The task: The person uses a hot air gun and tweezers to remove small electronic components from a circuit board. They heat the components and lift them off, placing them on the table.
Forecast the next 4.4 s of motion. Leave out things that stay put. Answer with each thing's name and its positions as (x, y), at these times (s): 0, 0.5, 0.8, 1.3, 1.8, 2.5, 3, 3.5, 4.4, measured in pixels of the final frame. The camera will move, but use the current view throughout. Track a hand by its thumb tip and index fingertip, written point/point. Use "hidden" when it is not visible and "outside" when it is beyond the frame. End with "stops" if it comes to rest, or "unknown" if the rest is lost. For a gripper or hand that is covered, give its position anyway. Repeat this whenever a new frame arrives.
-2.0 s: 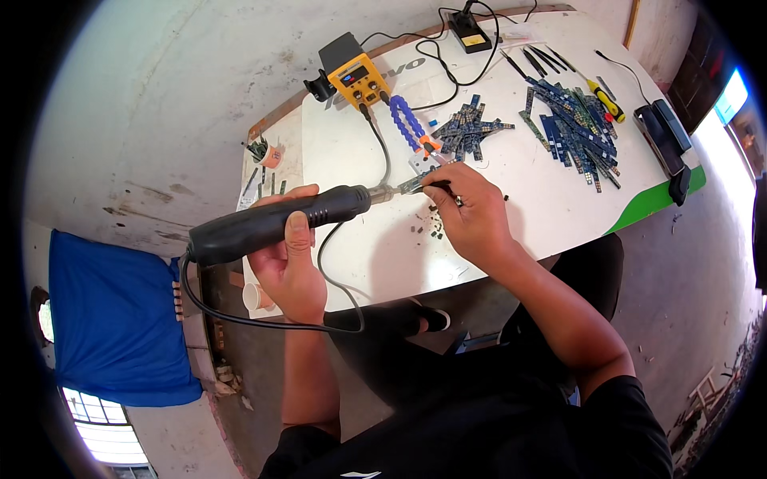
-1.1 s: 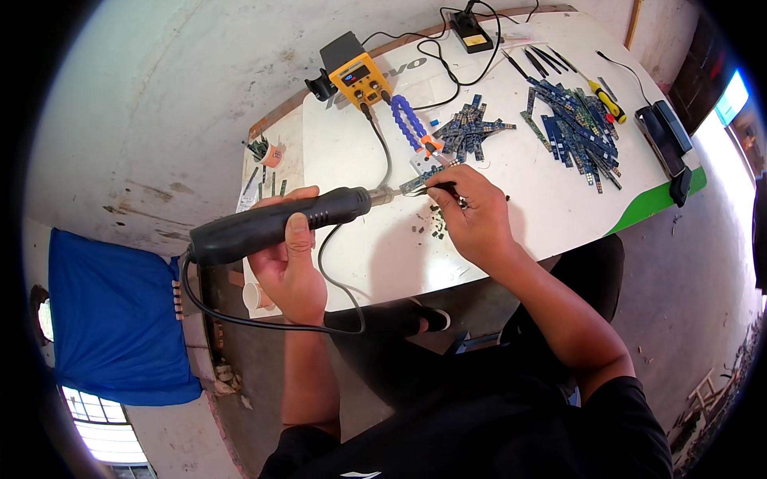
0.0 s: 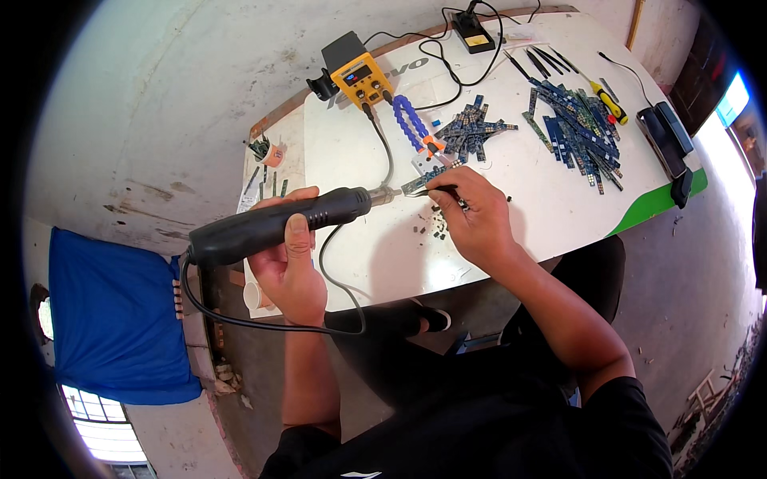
black hot air gun: (285, 220) (286, 221) (290, 235) (279, 243) (281, 156) (312, 190) (308, 191) (312, 186) (315, 185)
black curved tweezers: (436, 188) (438, 202) (454, 241) (470, 239) (480, 240) (477, 179) (467, 178) stops
left hand: (299, 216)/(282, 198) (301, 218)/(284, 200) (307, 230)/(286, 212) (292, 238)/(270, 222) (299, 149)/(275, 135) (332, 188)/(310, 163) (325, 192)/(304, 167) (329, 186)/(312, 162) (335, 184)/(316, 160)
right hand: (439, 193)/(435, 186) (436, 208)/(435, 201) (453, 244)/(451, 238) (468, 245)/(466, 237) (485, 243)/(484, 234) (482, 183)/(478, 174) (471, 181)/(468, 174) stops

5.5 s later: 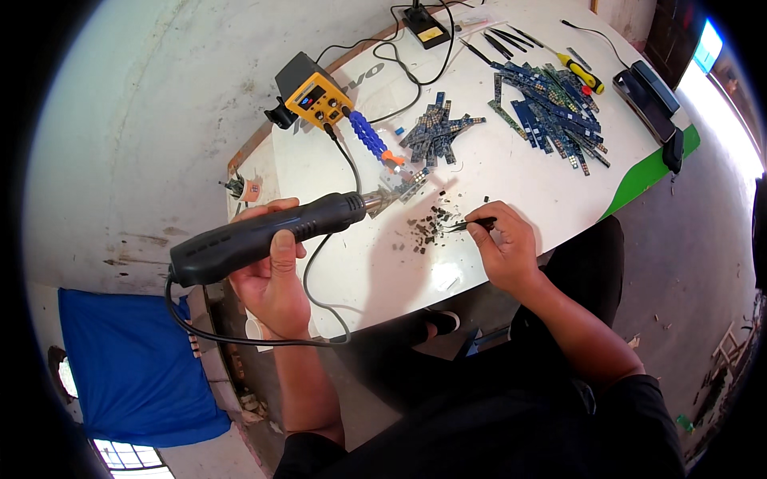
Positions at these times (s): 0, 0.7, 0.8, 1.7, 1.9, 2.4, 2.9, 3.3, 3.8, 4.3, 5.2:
black curved tweezers: (473, 223) (472, 218) (467, 209) (432, 191) (432, 191) (431, 189) (431, 188) (437, 185) (439, 184) (434, 193) (443, 181)
right hand: (474, 228)/(473, 221) (472, 223)/(471, 216) (467, 216)/(466, 209) (433, 197)/(431, 191) (433, 198)/(429, 191) (432, 196)/(430, 189) (434, 194)/(430, 186) (438, 190)/(435, 183) (441, 189)/(437, 184) (435, 199)/(431, 192) (442, 185)/(439, 179)

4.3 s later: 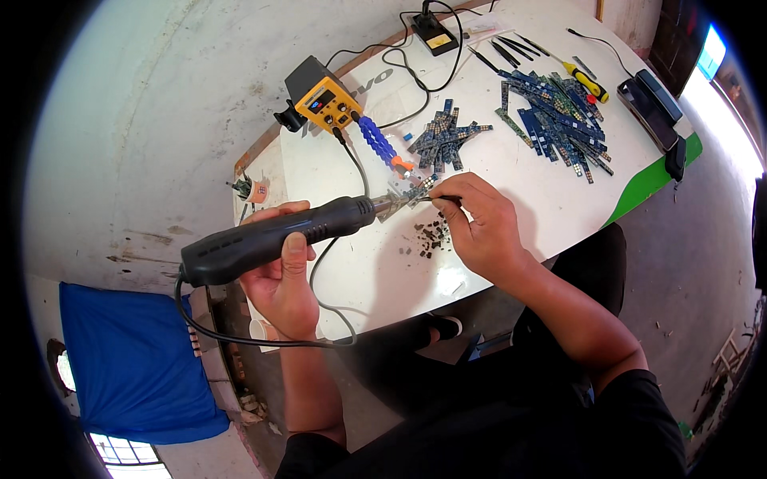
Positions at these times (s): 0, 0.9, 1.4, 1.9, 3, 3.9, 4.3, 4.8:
black hot air gun: (283, 234) (284, 232) (284, 232) (286, 232) (285, 233) (283, 238) (290, 267) (293, 304)
black curved tweezers: (442, 199) (451, 187) (455, 183) (448, 193) (443, 201) (462, 197) (464, 217) (483, 241)
right hand: (443, 205)/(439, 197) (450, 191)/(447, 185) (454, 184)/(449, 181) (450, 197)/(447, 191) (449, 206)/(443, 198) (471, 191)/(462, 192) (469, 218)/(463, 216) (483, 244)/(480, 237)

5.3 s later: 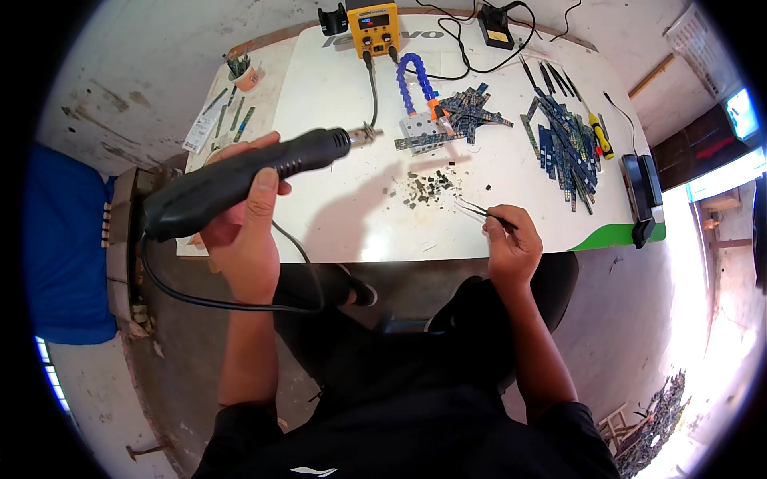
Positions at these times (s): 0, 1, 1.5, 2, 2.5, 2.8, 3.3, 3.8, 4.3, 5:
black hot air gun: (258, 171) (322, 24) (330, 25) stops
black curved tweezers: (490, 216) (501, 208) (499, 205) (498, 204) (488, 210) (488, 209) (497, 206) (498, 193) (473, 155) (470, 153)
green circuit board strip: (531, 137) (531, 137) (531, 137) (531, 137) (517, 143) (518, 141) (530, 167) (390, 209) stops
left hand: (268, 169)/(248, 142) (313, 38)/(332, 15) (307, 48)/(328, 26) (521, 94)/(528, 90) (505, 129)/(513, 128) (504, 136)/(508, 130) (510, 170)/(506, 171) (374, 225)/(379, 217) (384, 136)/(377, 131) (442, 108)/(436, 113)
right hand: (489, 223)/(491, 214) (502, 214)/(505, 206) (502, 208)/(501, 202) (498, 206)/(497, 201) (487, 211)/(488, 206) (487, 210)/(488, 205) (497, 207)/(496, 202) (504, 193)/(499, 190) (480, 153)/(473, 152) (476, 151)/(472, 149)

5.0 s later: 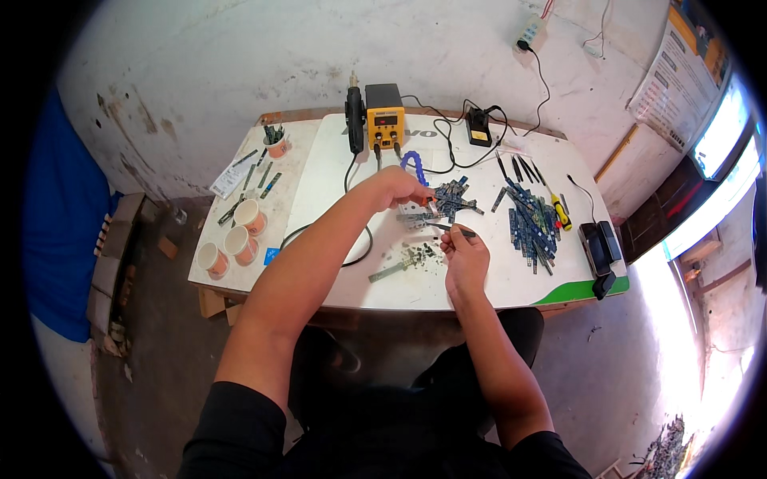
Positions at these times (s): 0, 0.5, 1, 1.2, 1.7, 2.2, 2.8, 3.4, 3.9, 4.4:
black curved tweezers: (451, 229) (479, 242) (484, 234) (463, 261) (448, 275) (460, 267) (471, 241) (473, 238) (457, 224) (451, 217)
blue circuit board strip: (418, 217) (450, 229) (458, 216) (458, 216) (458, 216) (458, 216) (458, 216) (458, 216) hidden hidden
green circuit board strip: (391, 269) (391, 269) (385, 272) (388, 272) (402, 276) (415, 271) (436, 243) (428, 231) (419, 226) (413, 221)
left hand: (431, 194)/(427, 198) (423, 193)/(420, 197) (378, 272)/(373, 268) (378, 282)/(374, 274) (386, 288)/(385, 288) (395, 271)/(395, 270) (430, 249)/(430, 258) (409, 237)/(411, 240) (418, 195)/(413, 205) (422, 192)/(422, 201)
right hand: (455, 227)/(452, 226) (480, 238)/(477, 237) (485, 233)/(483, 233) (468, 258)/(464, 258) (453, 274)/(449, 271) (464, 266)/(461, 264) (474, 239)/(471, 237) (464, 233)/(458, 229) (446, 223)/(443, 219) (436, 215)/(433, 213)

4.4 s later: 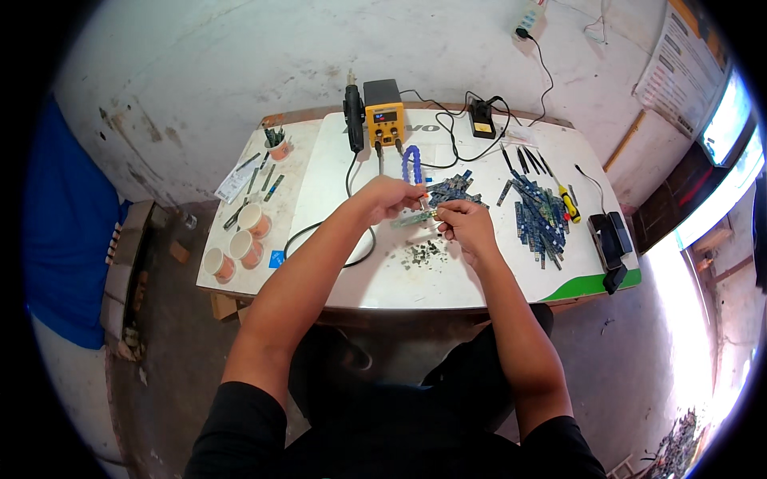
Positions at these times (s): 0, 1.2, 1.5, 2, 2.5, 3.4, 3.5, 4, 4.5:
black hot air gun: (354, 115) (354, 115) (354, 115) (357, 113) (349, 113) (228, 286) (229, 293) (236, 216) (264, 207)
black curved tweezers: (455, 213) hidden hidden (481, 226) (505, 277) (494, 325) (490, 330) (484, 309) (428, 183)
left hand: (425, 189)/(425, 197) (422, 191)/(423, 198) (419, 191)/(423, 197) (364, 141)/(356, 152) (353, 120)/(350, 132) (192, 304)/(228, 259) (201, 305)/(234, 261) (228, 221)/(254, 185) (274, 198)/(291, 187)
right hand: (440, 212)/(437, 210) (431, 212)/(428, 209) (430, 211)/(427, 209) (477, 224)/(472, 219) (515, 271)/(509, 260) (499, 321)/(495, 316) (495, 327)/(490, 321) (491, 310)/(495, 296) (427, 189)/(426, 178)

